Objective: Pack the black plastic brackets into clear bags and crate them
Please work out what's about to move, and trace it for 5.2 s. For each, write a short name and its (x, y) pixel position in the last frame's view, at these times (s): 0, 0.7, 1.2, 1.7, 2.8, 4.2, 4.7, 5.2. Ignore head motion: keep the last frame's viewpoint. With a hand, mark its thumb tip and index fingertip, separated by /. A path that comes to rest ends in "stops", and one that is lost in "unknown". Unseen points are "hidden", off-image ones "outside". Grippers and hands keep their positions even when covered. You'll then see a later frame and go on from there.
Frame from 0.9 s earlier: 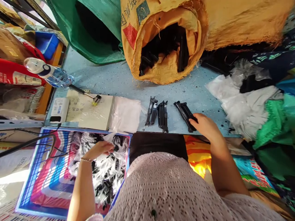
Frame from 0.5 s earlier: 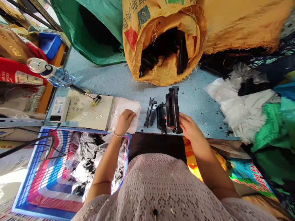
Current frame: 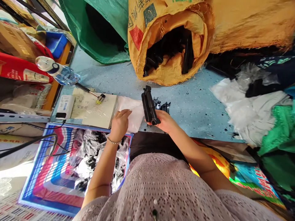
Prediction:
black plastic bracket: (149, 106) (148, 119) (106, 153) hidden hidden hidden hidden hidden
black plastic bracket: (165, 108) (165, 108) (166, 117) (176, 119) (146, 116) (130, 112) (85, 139) hidden
clear plastic bag: (130, 112) (138, 114) (108, 151) hidden hidden hidden hidden hidden
clear plastic bag: hidden hidden (129, 115) (129, 115) (128, 113) (127, 111) (87, 137) hidden
clear plastic bag: hidden hidden hidden hidden hidden hidden (127, 125) (129, 115)
left hand: (126, 117)/(133, 113) (142, 131)/(151, 120) (109, 156)/(108, 154) (124, 138)/(125, 138) (123, 116)/(125, 105) (137, 126)/(139, 118) (84, 158)/(87, 155) unknown
right hand: (150, 112)/(147, 115) (152, 123)/(150, 113) (168, 120)/(160, 114) (185, 114)/(179, 112) (152, 126)/(148, 130) (139, 122)/(137, 115) (138, 124)/(136, 121) (136, 115)/(143, 116)

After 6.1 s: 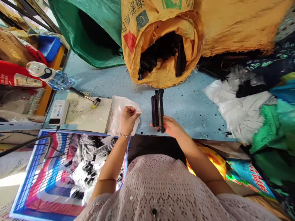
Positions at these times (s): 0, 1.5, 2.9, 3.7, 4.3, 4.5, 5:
black plastic bracket: (158, 110) (163, 130) hidden hidden hidden hidden hidden
black plastic bracket: hidden hidden hidden hidden (166, 56) (166, 56) (158, 77)
open yellow woven sack: (162, 41) (162, 41) (162, 41) (162, 41) (165, 9) (163, 0) outside
clear plastic bag: (126, 110) (153, 105) hidden hidden hidden hidden hidden
left hand: (141, 114)/(135, 110) (143, 111)/(146, 98) unknown
right hand: (159, 117)/(155, 119) (165, 134)/(159, 139) (161, 124)/(161, 122) (161, 56)/(166, 47) (168, 77)/(162, 73) (160, 87)/(156, 83) (145, 80)/(147, 73)

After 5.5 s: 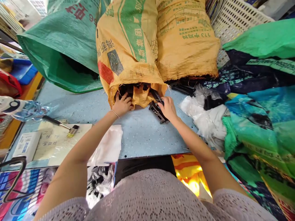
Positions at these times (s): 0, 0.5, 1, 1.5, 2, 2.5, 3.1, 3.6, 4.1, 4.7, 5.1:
black plastic bracket: (158, 112) (162, 118) (150, 144) (141, 136) (148, 142) stops
black plastic bracket: (157, 96) (157, 96) (157, 96) (157, 96) (151, 120) (140, 134) (151, 138) (144, 145) stops
black plastic bracket: hidden hidden hidden hidden hidden hidden (119, 99) (126, 128) (129, 130) (144, 144) (144, 144)
black plastic bracket: hidden hidden hidden hidden hidden hidden hidden (114, 100) (114, 100) (114, 96) (118, 124)
left hand: (134, 107)/(135, 106) (146, 129)/(147, 124) (152, 138)/(151, 133) (141, 126)/(141, 129) (143, 125)/(147, 119) (142, 125)/(142, 125) (150, 133)/(144, 123) (119, 120)/(130, 119) (131, 122)/(133, 123) (138, 129)/(135, 126) (116, 118)/(125, 118)
right hand: (158, 103)/(158, 98) (161, 126)/(162, 120) (155, 135)/(156, 133) (146, 134)/(149, 136) (162, 129)/(157, 131) (145, 130)/(147, 136) (121, 98)/(127, 97) (135, 126)/(134, 134) (134, 134)/(139, 135) (113, 102)/(117, 103) (125, 124)/(131, 133)

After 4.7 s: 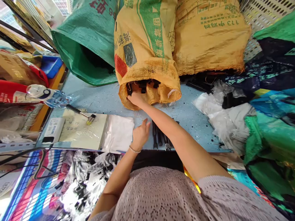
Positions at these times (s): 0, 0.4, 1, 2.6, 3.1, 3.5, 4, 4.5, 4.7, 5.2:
black plastic bracket: (160, 135) (160, 135) (160, 135) (160, 135) (180, 124) (179, 120) stops
black plastic bracket: (167, 139) (167, 139) (167, 139) (167, 139) (167, 139) (174, 124) (170, 125) stops
black plastic bracket: (157, 135) (157, 135) (157, 135) (157, 135) (157, 135) (168, 126) (166, 125) stops
black plastic bracket: (129, 89) (134, 114) (141, 121) (151, 134) (151, 134) (162, 122) (159, 122) stops
black plastic bracket: hidden hidden hidden (145, 121) (150, 123) (153, 124) (154, 127) (137, 123) (124, 123) (133, 134)
left hand: (150, 123)/(147, 119) (130, 109)/(138, 111) (139, 115)/(143, 116) unknown
right hand: (127, 95)/(131, 97) (138, 116)/(143, 126) (144, 134)/(149, 135) (149, 112)/(153, 113) (169, 131)/(168, 131) (177, 128)/(182, 117) (154, 142)/(153, 133) (140, 135)/(136, 133) (130, 131)/(130, 131) (140, 138)/(133, 146)

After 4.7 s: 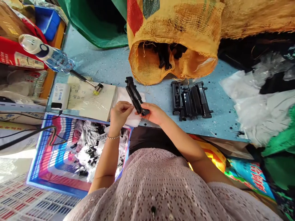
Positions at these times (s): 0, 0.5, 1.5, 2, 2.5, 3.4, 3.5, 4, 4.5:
black plastic bracket: (177, 99) (177, 99) (177, 99) (177, 99) (177, 100) (142, 98) (146, 98) (139, 120) (142, 122)
black plastic bracket: (136, 96) (146, 109) (135, 105) (101, 153) hidden hidden hidden hidden hidden
clear plastic bag: (130, 107) (126, 106) (130, 106) (101, 144) hidden hidden hidden hidden hidden
left hand: (131, 107)/(131, 108) (123, 111)/(131, 106) (138, 126)/(147, 114) (110, 160)/(115, 153) unknown
right hand: (142, 105)/(141, 106) (154, 114)/(145, 122) (141, 115)/(139, 118) (160, 121)/(154, 115) (181, 92)/(172, 88) (146, 105)/(145, 105) (150, 110)/(148, 109) (147, 121)/(143, 120) (148, 123)/(146, 113)

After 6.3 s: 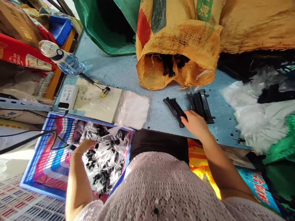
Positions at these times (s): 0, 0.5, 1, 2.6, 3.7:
black plastic bracket: (198, 105) (198, 105) (198, 105) (196, 108) (154, 102)
black plastic bracket: (176, 111) (162, 105) (148, 102) hidden hidden
left hand: (102, 140)/(98, 145) (141, 108)/(140, 110) (128, 112)/(133, 108) (105, 137)/(101, 139) (130, 112)/(137, 105)
right hand: (182, 117)/(181, 115) (164, 114)/(161, 113) (152, 110)/(150, 109) (196, 102)/(186, 98) (156, 118)/(155, 108)

